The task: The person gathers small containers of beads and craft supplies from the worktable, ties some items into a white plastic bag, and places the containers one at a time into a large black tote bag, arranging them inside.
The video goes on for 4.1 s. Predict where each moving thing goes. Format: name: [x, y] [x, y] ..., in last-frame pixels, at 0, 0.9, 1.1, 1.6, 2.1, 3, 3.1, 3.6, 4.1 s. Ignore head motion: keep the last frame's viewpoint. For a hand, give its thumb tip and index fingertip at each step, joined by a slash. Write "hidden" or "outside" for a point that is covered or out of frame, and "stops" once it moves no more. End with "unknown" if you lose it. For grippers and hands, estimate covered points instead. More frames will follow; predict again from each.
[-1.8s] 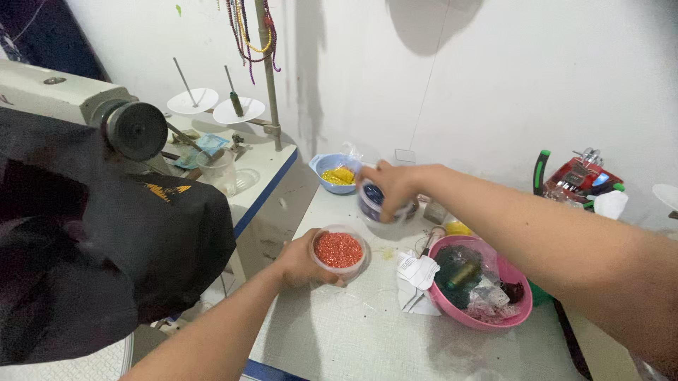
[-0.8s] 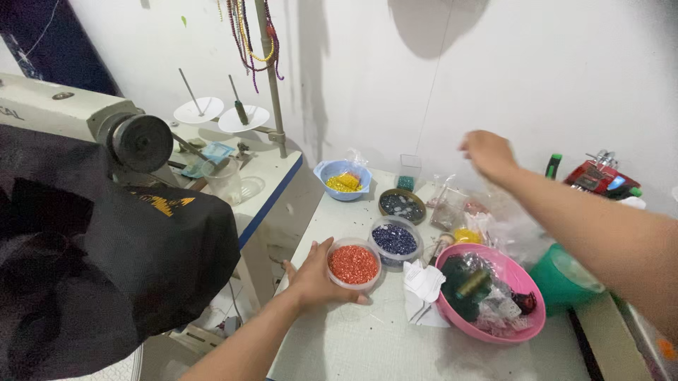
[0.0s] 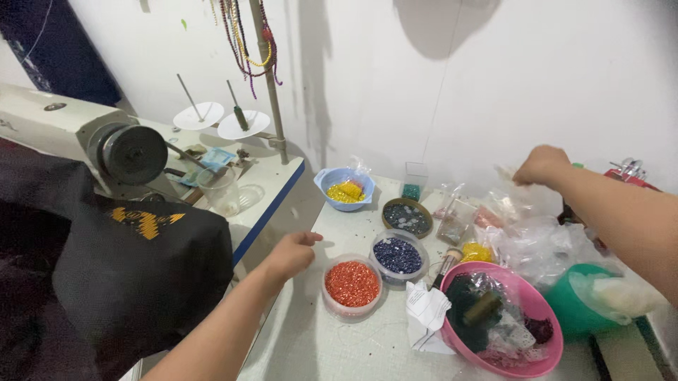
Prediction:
clear plastic bead bag: [501, 201] [493, 94] [383, 136] [298, 214] [303, 231] [292, 241] [293, 246] [306, 250] [306, 246]
left hand: [306, 259]/[319, 239] [334, 211]/[335, 209] [313, 191]/[336, 208] [247, 220]/[299, 219] [252, 222]/[284, 223] [244, 216]/[269, 230] [248, 222]/[267, 232] [273, 207]/[282, 223] [274, 196]/[276, 210]
right hand: [521, 183]/[530, 180] [502, 32]/[502, 25] [412, 52]/[422, 23] [353, 138]/[364, 135] [383, 167]/[391, 169] [350, 214]/[351, 223] [348, 221]/[347, 228] [344, 248]/[338, 246] [346, 256]/[340, 262]

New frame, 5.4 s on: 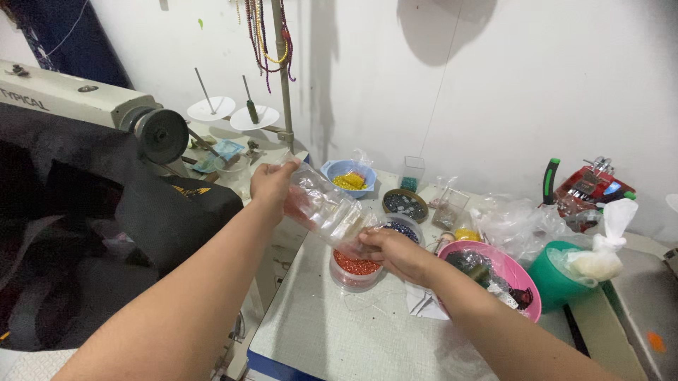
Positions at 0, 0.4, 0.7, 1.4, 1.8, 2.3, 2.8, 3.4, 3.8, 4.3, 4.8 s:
clear plastic bead bag: [328, 210] [333, 211] [334, 211] [340, 210] [341, 208] [343, 205] [344, 205] [342, 202] [343, 202] [346, 203] [345, 195]
left hand: [295, 162]/[284, 170] [305, 163]/[290, 169] [307, 162]/[291, 169] [315, 159]/[293, 161] [324, 153]/[301, 154] [326, 150]/[301, 152] [330, 148]/[281, 151] [329, 172]/[302, 176] [329, 169]/[296, 169] [326, 164]/[303, 166] [338, 186]/[316, 181]
right hand: [362, 233]/[346, 242] [367, 237]/[354, 244] [369, 237]/[358, 245] [373, 241]/[365, 252] [377, 241]/[368, 250] [377, 236]/[367, 245] [379, 243]/[372, 249] [379, 246]/[372, 251] [380, 247]/[372, 252] [381, 248]/[374, 253] [383, 225]/[406, 233]

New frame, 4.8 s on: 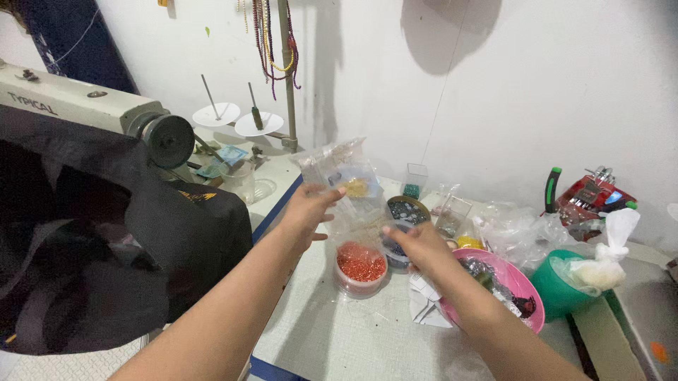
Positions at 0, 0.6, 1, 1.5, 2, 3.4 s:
clear plastic bead bag: [350, 201] [369, 192] [376, 190] [400, 196] [317, 180] [314, 183]
left hand: [343, 192]/[321, 187] [367, 191]/[349, 186] [364, 180]/[352, 177] [335, 198]/[339, 207] [297, 193]/[295, 192] [293, 195]/[292, 196]
right hand: [386, 231]/[409, 240] [380, 214]/[394, 203] [397, 204]/[391, 202] [414, 205]/[404, 205] [345, 282]/[351, 246] [329, 291]/[344, 251]

